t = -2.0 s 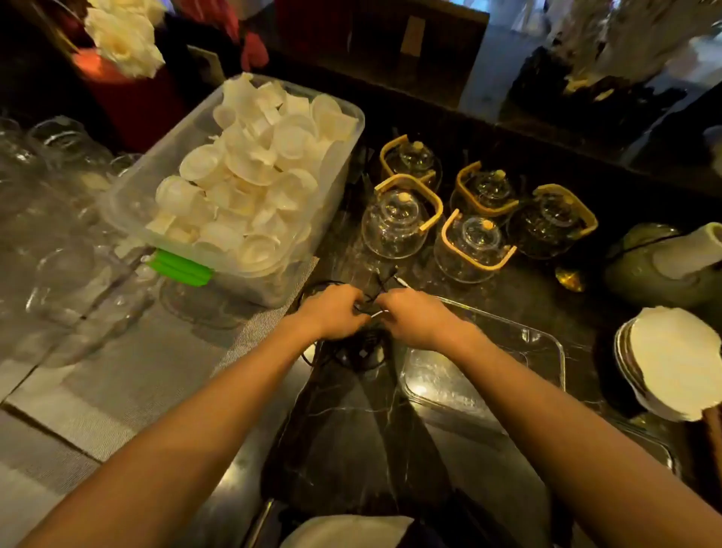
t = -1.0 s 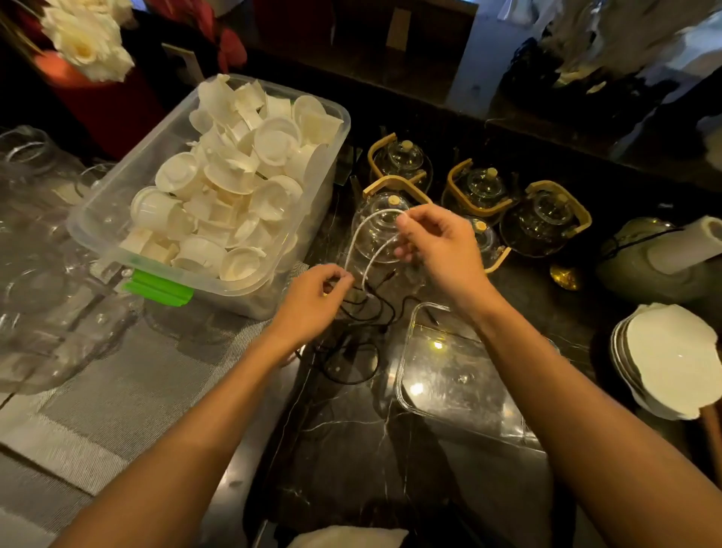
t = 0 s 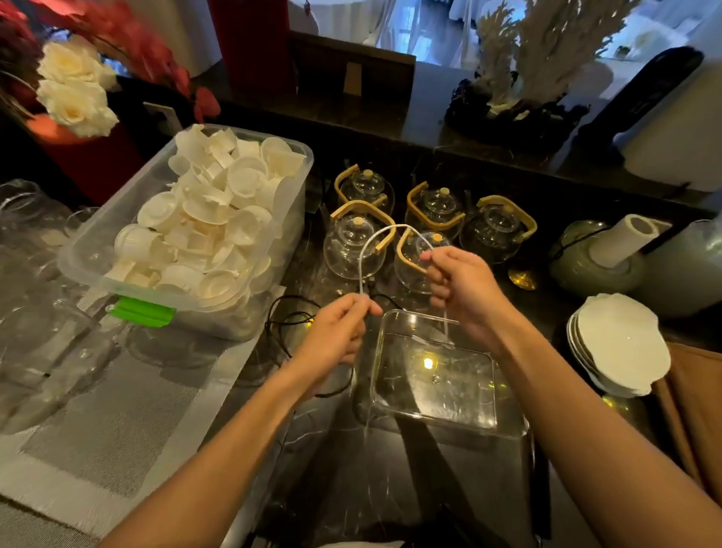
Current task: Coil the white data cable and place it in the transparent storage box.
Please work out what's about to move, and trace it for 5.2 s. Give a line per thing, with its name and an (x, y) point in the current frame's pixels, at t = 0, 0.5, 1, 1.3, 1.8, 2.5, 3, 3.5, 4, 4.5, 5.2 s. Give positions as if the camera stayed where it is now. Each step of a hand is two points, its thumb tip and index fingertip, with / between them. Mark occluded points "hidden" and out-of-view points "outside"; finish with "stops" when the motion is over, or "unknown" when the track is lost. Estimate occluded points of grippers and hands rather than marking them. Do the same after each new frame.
white data cable: (389, 232) (471, 292) (466, 313) (457, 331) (425, 321) (440, 314) (422, 317) (434, 356) (442, 327) (453, 345) (461, 319)
left hand: (364, 298)/(379, 315) (452, 311)/(474, 319) (463, 318)/(479, 330) (472, 357)/(499, 370) (435, 311)/(458, 282) (447, 306)/(466, 354) (429, 271)/(452, 295) (450, 301)/(456, 348) (464, 317)/(437, 338) (455, 310)/(456, 332) (451, 286)/(459, 310)
right hand: (432, 256)/(419, 261) (478, 292)/(475, 280) (472, 305)/(473, 316) (452, 304)/(451, 311) (440, 331)/(433, 351) (461, 288)/(461, 295) (441, 342)/(433, 365) (448, 343)/(449, 359) (460, 316)/(441, 327) (465, 315)/(462, 338) (474, 315)/(463, 321)

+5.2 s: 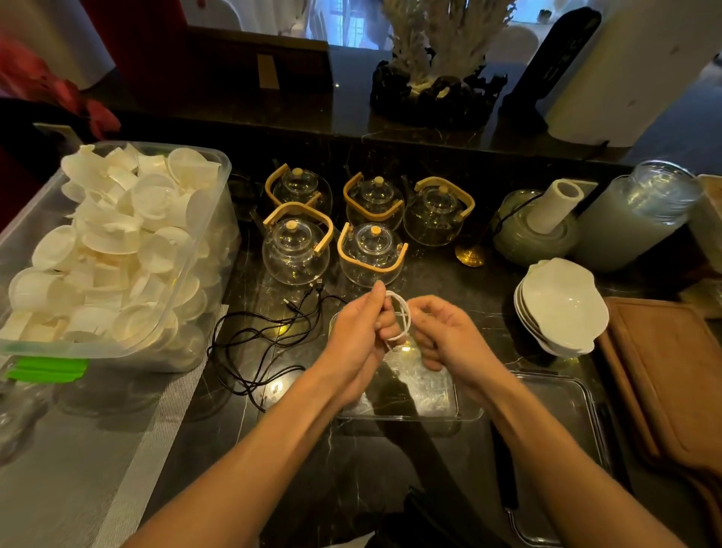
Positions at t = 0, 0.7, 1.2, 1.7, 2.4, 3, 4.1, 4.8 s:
white data cable: (397, 316) (379, 327) (383, 325) (388, 340) (370, 324) (391, 326) (375, 326) (371, 329)
left hand: (380, 284)/(391, 309) (367, 293)/(374, 318) (375, 296)/(378, 317) (381, 303)/(386, 329) (360, 296)/(366, 317) (377, 289)/(387, 314) (371, 303)/(371, 316) (361, 307)/(363, 317)
right hand: (411, 309)/(401, 316) (387, 337)/(376, 344) (397, 319)/(386, 323) (386, 335)/(382, 329) (373, 346)/(369, 338) (406, 326)/(402, 319) (388, 324)/(374, 323) (383, 354)/(370, 334)

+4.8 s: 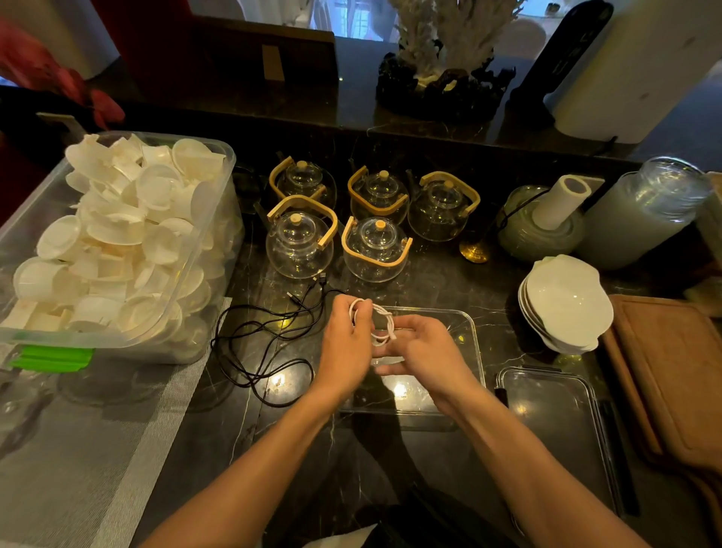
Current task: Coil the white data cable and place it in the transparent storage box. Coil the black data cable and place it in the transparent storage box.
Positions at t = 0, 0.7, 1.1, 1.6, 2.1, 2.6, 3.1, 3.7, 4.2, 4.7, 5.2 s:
white data cable: (376, 323) (385, 321) (390, 333) (385, 346) (383, 347) (376, 337) (360, 338) stops
black data cable: (266, 333) (266, 333) (266, 333) (266, 333) (266, 333) (266, 333) (266, 333) (268, 336) (243, 328) (285, 323) (311, 335)
left hand: (366, 301)/(368, 310) (388, 298)/(394, 318) (378, 317)/(384, 334) (373, 331)/(380, 343) (363, 345)/(366, 334) (361, 337)/(361, 327) (290, 316)/(290, 307) (272, 367)/(274, 366) (232, 332)/(245, 350) (265, 314)/(297, 322) (305, 272)/(317, 260)
right hand: (387, 348)/(374, 328) (387, 329)/(381, 331) (396, 324)/(390, 331) (390, 338)/(386, 345) (386, 341)/(384, 348) (381, 349)/(374, 349) (383, 348)/(379, 353) (306, 330)/(303, 327) (279, 319)/(266, 319) (321, 237)/(319, 246) (339, 312)/(335, 318)

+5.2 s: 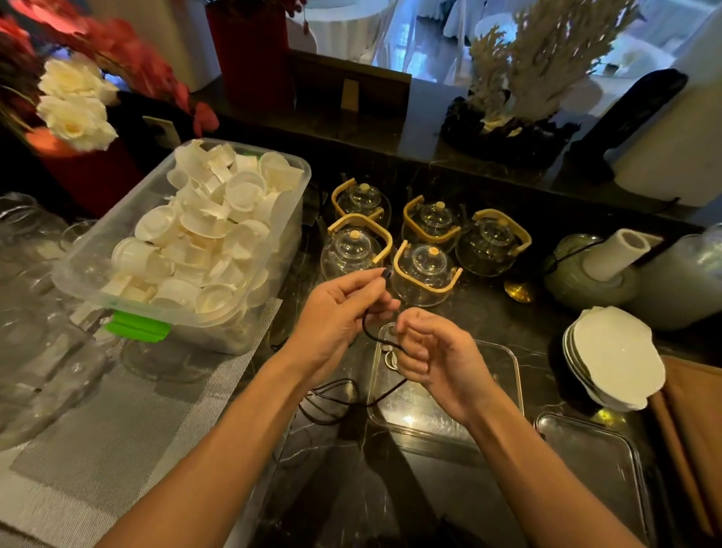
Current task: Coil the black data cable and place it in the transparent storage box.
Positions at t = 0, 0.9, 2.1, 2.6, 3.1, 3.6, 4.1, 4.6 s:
black data cable: (381, 341) (416, 285) (477, 396) (504, 388) (459, 336) (450, 351) (462, 346) (455, 360)
left hand: (378, 284)/(389, 275) (356, 349)/(331, 370) (439, 338)/(455, 326) (442, 294)/(462, 298) (425, 284)/(467, 296) (446, 326)/(467, 356) (437, 289)/(470, 297) (458, 336)/(473, 370)
right hand: (405, 325)/(399, 331) (528, 194)/(503, 219) (503, 316)/(494, 309) (458, 323)/(455, 333) (431, 351)/(446, 384) (451, 317)/(459, 343) (442, 360)/(455, 406) (452, 324)/(463, 352)

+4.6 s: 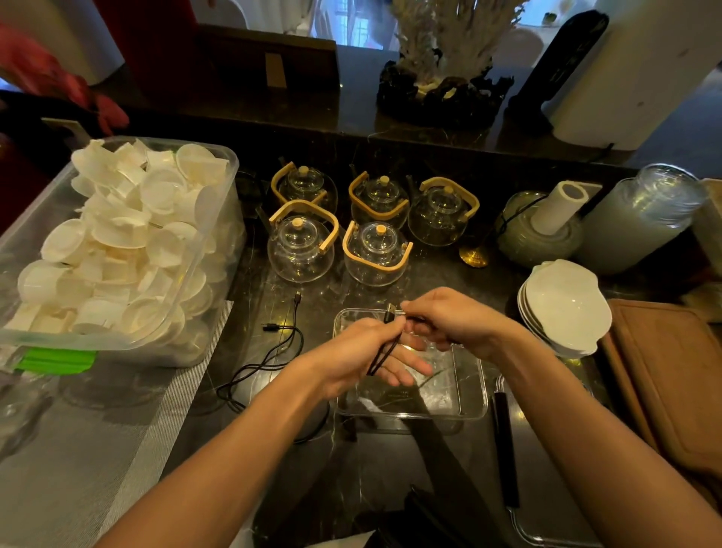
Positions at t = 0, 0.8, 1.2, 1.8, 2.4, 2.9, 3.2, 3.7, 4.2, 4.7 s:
black data cable: (386, 347) (383, 336) (375, 334) (386, 325) (396, 353) (388, 343) (396, 352) (384, 342) (383, 348) (384, 342)
left hand: (404, 315)/(423, 347) (387, 292)/(404, 317) (385, 299)/(406, 327) (381, 280)/(372, 304) (403, 332)/(383, 351) (387, 334)/(364, 348) (398, 347)/(373, 360) (384, 321)/(354, 342) (383, 323)/(351, 340) (396, 320)/(392, 329)
right hand: (399, 303)/(410, 331) (393, 323)/(427, 344) (390, 303)/(395, 324) (373, 366)/(400, 398) (405, 320)/(402, 334) (412, 314)/(399, 309) (396, 308)/(391, 304) (380, 353)/(382, 355) (382, 347)/(376, 354) (389, 342)/(383, 343)

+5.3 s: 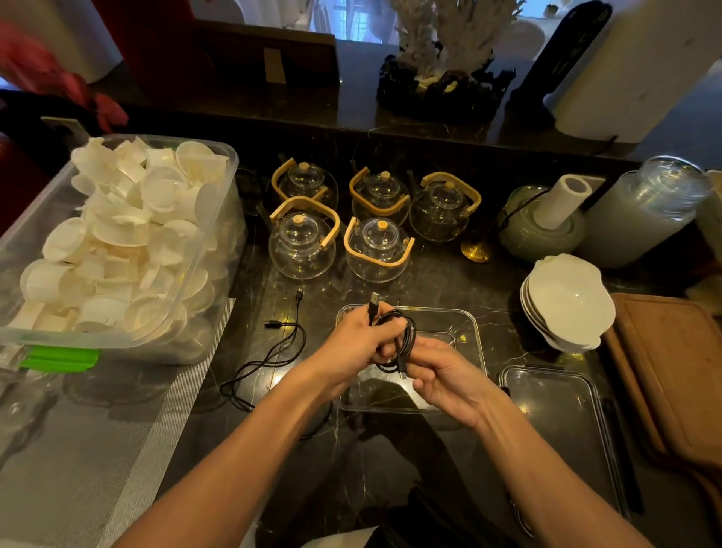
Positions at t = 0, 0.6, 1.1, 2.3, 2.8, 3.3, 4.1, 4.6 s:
black data cable: (395, 339) (404, 341) (402, 342) (379, 337) (386, 341) (392, 342) (393, 351) (401, 345)
left hand: (404, 320)/(406, 325) (410, 322)/(418, 325) (401, 326)/(416, 314) (396, 318)/(407, 326) (386, 301)/(386, 321) (401, 314)/(397, 327) (397, 318)/(386, 332) (401, 312)/(401, 324)
right hand: (399, 347)/(381, 347) (404, 338)/(391, 339) (399, 341)/(392, 345) (403, 325)/(384, 314) (398, 326)/(396, 350) (397, 343)/(395, 356) (392, 349)/(384, 350) (415, 327)/(407, 323)

